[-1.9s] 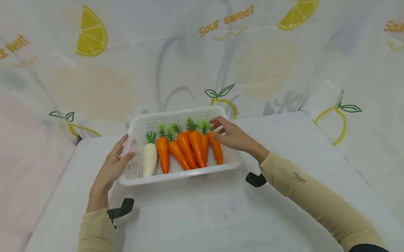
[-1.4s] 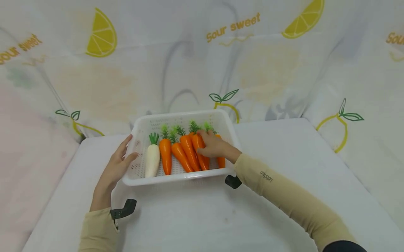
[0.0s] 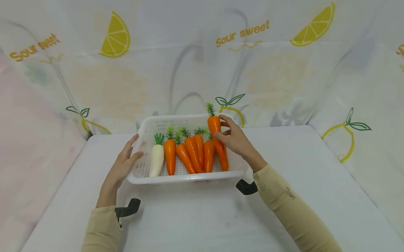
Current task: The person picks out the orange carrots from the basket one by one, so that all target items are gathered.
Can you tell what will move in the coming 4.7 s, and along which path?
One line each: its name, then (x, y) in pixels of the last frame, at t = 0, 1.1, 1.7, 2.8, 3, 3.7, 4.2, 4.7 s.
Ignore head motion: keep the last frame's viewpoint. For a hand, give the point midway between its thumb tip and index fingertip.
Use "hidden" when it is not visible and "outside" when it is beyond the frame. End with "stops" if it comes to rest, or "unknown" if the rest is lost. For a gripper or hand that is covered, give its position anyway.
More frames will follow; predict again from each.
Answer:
orange toy carrot: (216, 132) (254, 136) (254, 147) (261, 149) stops
right hand: (213, 125) (253, 126) (253, 138) (249, 129) (244, 127) (224, 130) (210, 140) (208, 143)

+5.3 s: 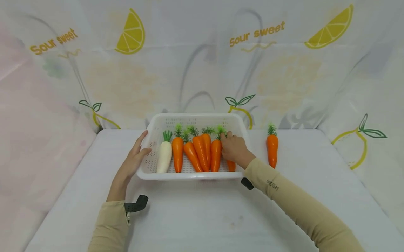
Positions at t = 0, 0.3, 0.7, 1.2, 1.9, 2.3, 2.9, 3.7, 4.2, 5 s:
orange toy carrot: (229, 153) (229, 153) (230, 153) (225, 144) (233, 137) (236, 135) (249, 134) (280, 137) (289, 148) (284, 151)
right hand: (220, 142) (218, 146) (216, 147) (215, 140) (227, 134) (229, 131) (245, 131) (278, 131) (289, 139) (283, 141)

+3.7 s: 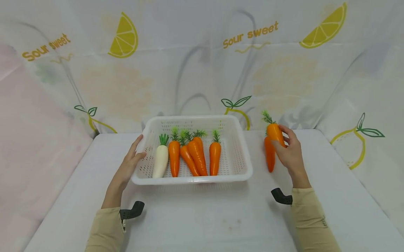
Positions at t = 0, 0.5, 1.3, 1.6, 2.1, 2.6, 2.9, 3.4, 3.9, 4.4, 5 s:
orange toy carrot: (276, 138) (286, 149) (281, 152) stops
right hand: (274, 131) (287, 139) (280, 142) (281, 142) (284, 143) (278, 138) (269, 133) (251, 131) (230, 134) (209, 144) (192, 146)

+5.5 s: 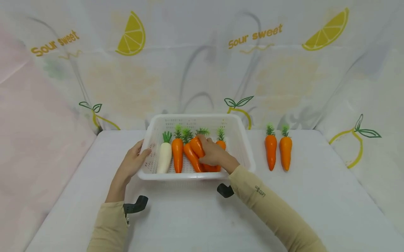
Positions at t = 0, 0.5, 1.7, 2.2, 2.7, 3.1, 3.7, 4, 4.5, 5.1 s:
orange toy carrot: (199, 150) (208, 140) (264, 132) (288, 138) (304, 146) (305, 149) (300, 149) stops
right hand: (195, 147) (205, 138) (261, 131) (287, 136) (304, 145) (305, 149) (299, 148) (296, 147) (296, 146) (300, 146)

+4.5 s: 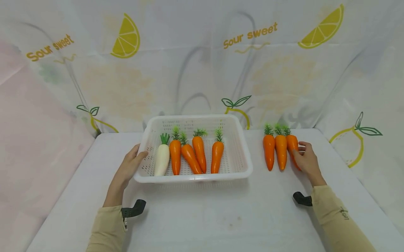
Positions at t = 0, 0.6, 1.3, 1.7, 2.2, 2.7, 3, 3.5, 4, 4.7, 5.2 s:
right hand: (295, 146) (300, 146) (286, 136) (272, 133) (257, 131) (234, 138) (221, 146) (216, 149) (213, 153) (205, 158) (207, 162)

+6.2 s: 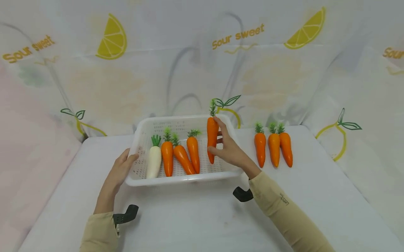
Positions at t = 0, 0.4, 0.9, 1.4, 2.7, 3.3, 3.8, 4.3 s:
orange toy carrot: (212, 137) (225, 133) (241, 132) (256, 131) (295, 140) (298, 145) (294, 145) (294, 146)
right hand: (207, 133) (222, 129) (241, 128) (257, 127) (293, 140) (296, 145) stops

